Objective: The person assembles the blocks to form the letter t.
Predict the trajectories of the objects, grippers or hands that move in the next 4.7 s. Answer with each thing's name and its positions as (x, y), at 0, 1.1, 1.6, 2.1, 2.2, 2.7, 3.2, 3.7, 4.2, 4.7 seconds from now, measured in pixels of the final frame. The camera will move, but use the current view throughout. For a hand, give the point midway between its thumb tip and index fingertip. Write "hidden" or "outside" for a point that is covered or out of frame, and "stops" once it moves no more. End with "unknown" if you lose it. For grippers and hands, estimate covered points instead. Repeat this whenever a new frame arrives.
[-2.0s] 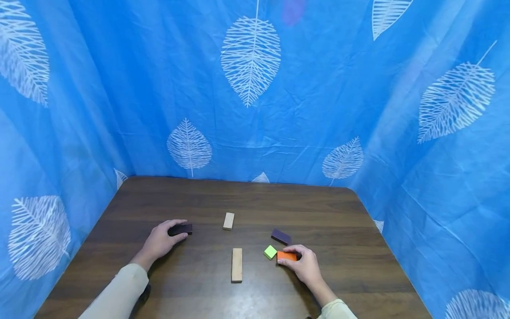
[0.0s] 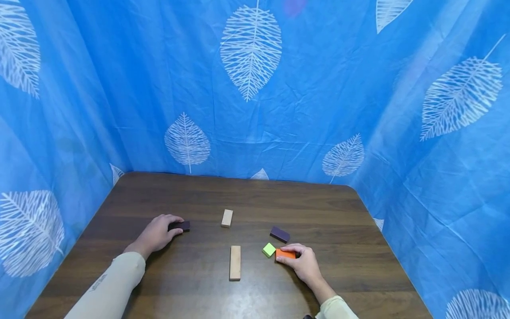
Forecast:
dark purple rectangular block: (180, 226) (227, 239) stops
left hand: (183, 227) (230, 240) (230, 241) (239, 245) stops
right hand: (280, 256) (280, 255) (280, 255) (281, 256) (280, 256) (281, 256) (285, 249) (284, 234) (280, 234) (279, 235)

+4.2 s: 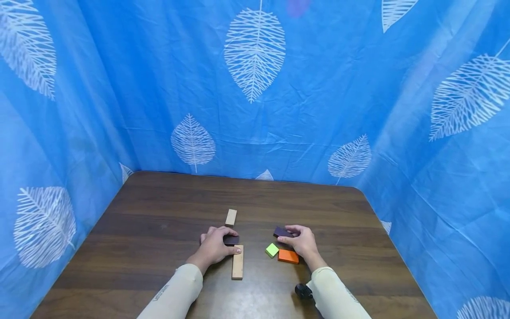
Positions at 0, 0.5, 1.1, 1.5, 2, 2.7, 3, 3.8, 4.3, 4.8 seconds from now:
dark purple rectangular block: (284, 233) (284, 234) (280, 232) (259, 235) (249, 240) stops
left hand: (241, 244) (241, 245) (241, 245) (241, 244) (240, 245) (241, 245) (241, 245) (240, 234) (231, 216) (234, 215)
right hand: (283, 234) (283, 236) (279, 234) (257, 237) (246, 242) stops

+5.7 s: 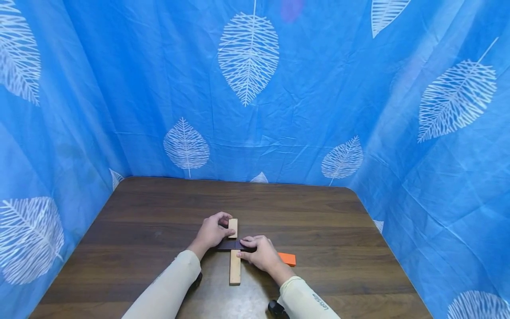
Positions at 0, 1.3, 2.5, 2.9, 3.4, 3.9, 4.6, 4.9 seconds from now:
lime green cube: hidden hidden (268, 250) (269, 252) (269, 252) (257, 268) (239, 293) (237, 292)
left hand: (234, 226) (238, 239) (237, 246) stops
right hand: (239, 249) (239, 248) (262, 248) (266, 257) (265, 257) (253, 272) (236, 298) (234, 297)

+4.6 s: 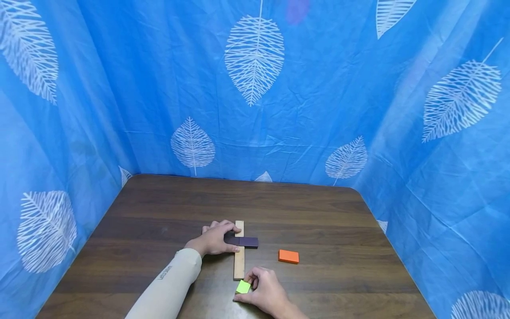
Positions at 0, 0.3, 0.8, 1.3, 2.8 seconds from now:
right hand: (241, 293) (239, 292) (239, 295) (238, 294) (285, 257)

